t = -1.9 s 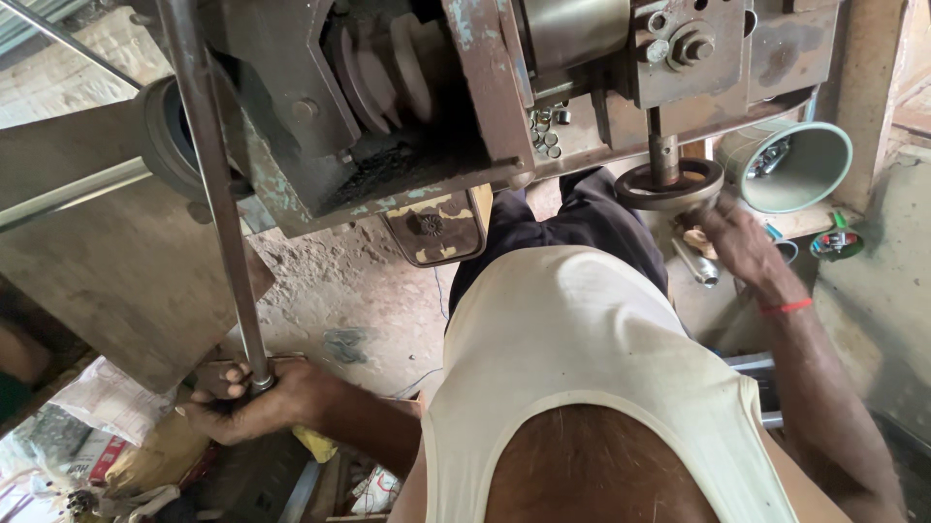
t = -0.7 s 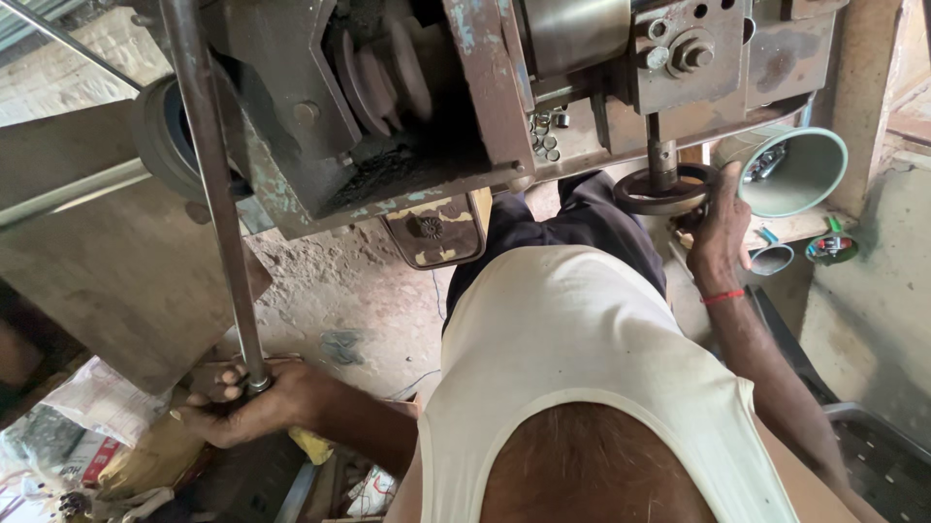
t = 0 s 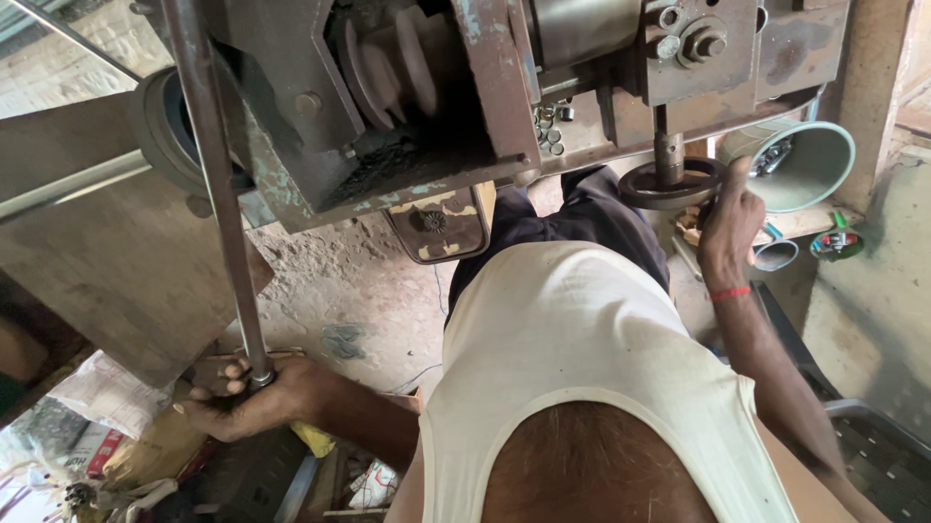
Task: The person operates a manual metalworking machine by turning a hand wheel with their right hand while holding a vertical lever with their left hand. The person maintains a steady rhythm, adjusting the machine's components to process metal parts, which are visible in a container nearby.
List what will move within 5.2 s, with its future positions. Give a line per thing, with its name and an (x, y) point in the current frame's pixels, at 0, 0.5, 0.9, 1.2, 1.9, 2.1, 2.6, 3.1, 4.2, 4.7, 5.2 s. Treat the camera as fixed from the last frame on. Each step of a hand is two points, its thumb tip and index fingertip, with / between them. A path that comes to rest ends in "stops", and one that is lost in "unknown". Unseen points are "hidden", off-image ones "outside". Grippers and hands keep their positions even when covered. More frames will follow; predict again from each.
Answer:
left hand: (187, 411)/(205, 393) (213, 394)/(183, 395) (200, 410)/(193, 382) (186, 411)/(181, 387) (236, 362)/(195, 397) (237, 364)/(197, 402) (226, 386)/(191, 395) (189, 411)/(210, 391) (198, 419)/(187, 395) (216, 393)/(189, 394) (195, 412)/(181, 384)
right hand: (745, 161)/(697, 184) (700, 203)/(691, 205) (677, 196)/(670, 173) (651, 217)/(640, 213) (755, 158)/(694, 169) (757, 156)/(696, 171) (652, 199)/(650, 208) (636, 222)/(635, 221) (744, 165)/(696, 178) (767, 156)/(708, 164) (623, 203)/(628, 195)

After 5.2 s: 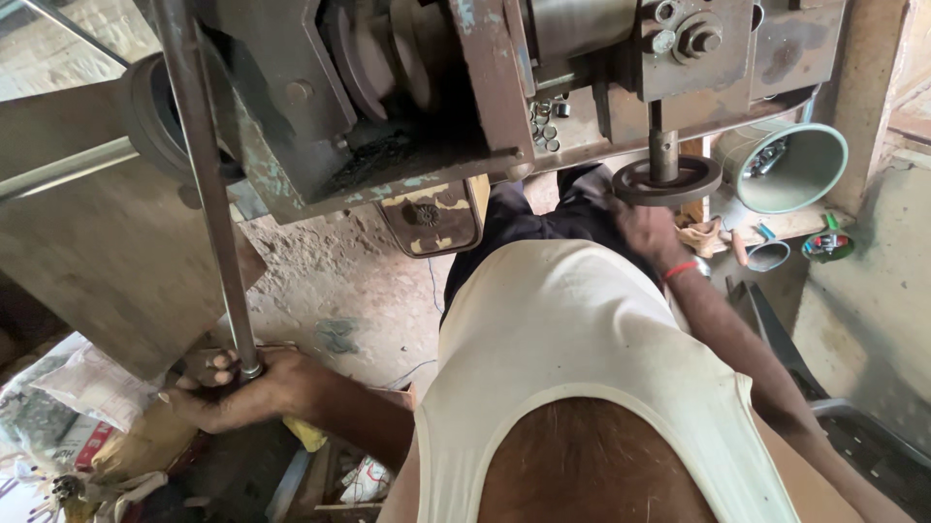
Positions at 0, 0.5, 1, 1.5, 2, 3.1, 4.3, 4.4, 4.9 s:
left hand: (183, 410)/(169, 382) (232, 357)/(189, 393) (218, 361)/(178, 399) (242, 345)/(178, 403) (191, 424)/(182, 389) (270, 383)/(195, 403) (222, 356)/(177, 403) (227, 351)/(185, 402) (223, 353)/(175, 401)
right hand: (616, 203)/(622, 196) (646, 198)/(639, 182) (696, 200)/(688, 189) (738, 164)/(685, 172) (747, 154)/(694, 186) (625, 201)/(619, 189) (750, 161)/(692, 182) (750, 154)/(693, 176) (648, 189)/(650, 183)

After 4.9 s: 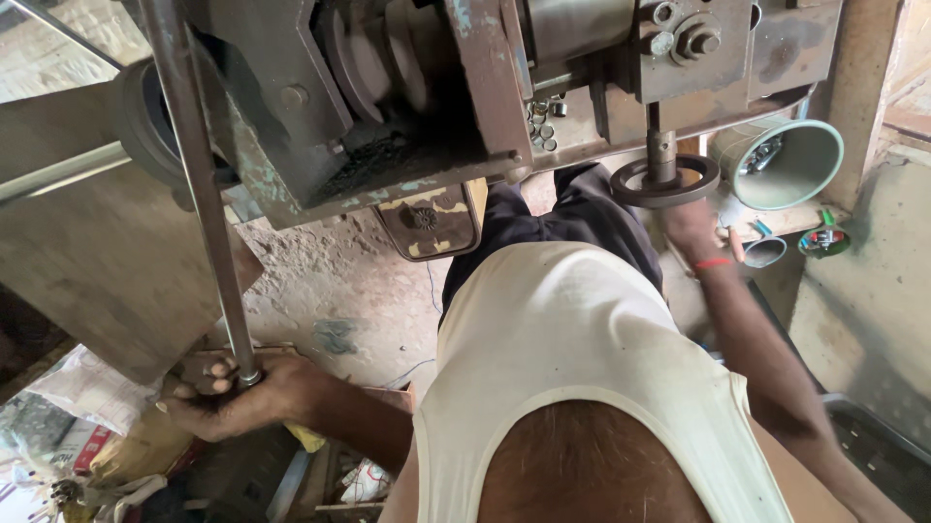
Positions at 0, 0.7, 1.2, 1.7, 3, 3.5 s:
left hand: (225, 350)/(178, 399) (249, 362)/(184, 397) (224, 350)/(175, 411) (174, 422)/(171, 393) (220, 372)/(178, 401) (229, 352)/(179, 406)
right hand: (651, 185)/(653, 179) (621, 212)/(624, 197) (654, 203)/(643, 219) (762, 162)/(700, 186) (665, 195)/(659, 183) (631, 192)/(640, 190)

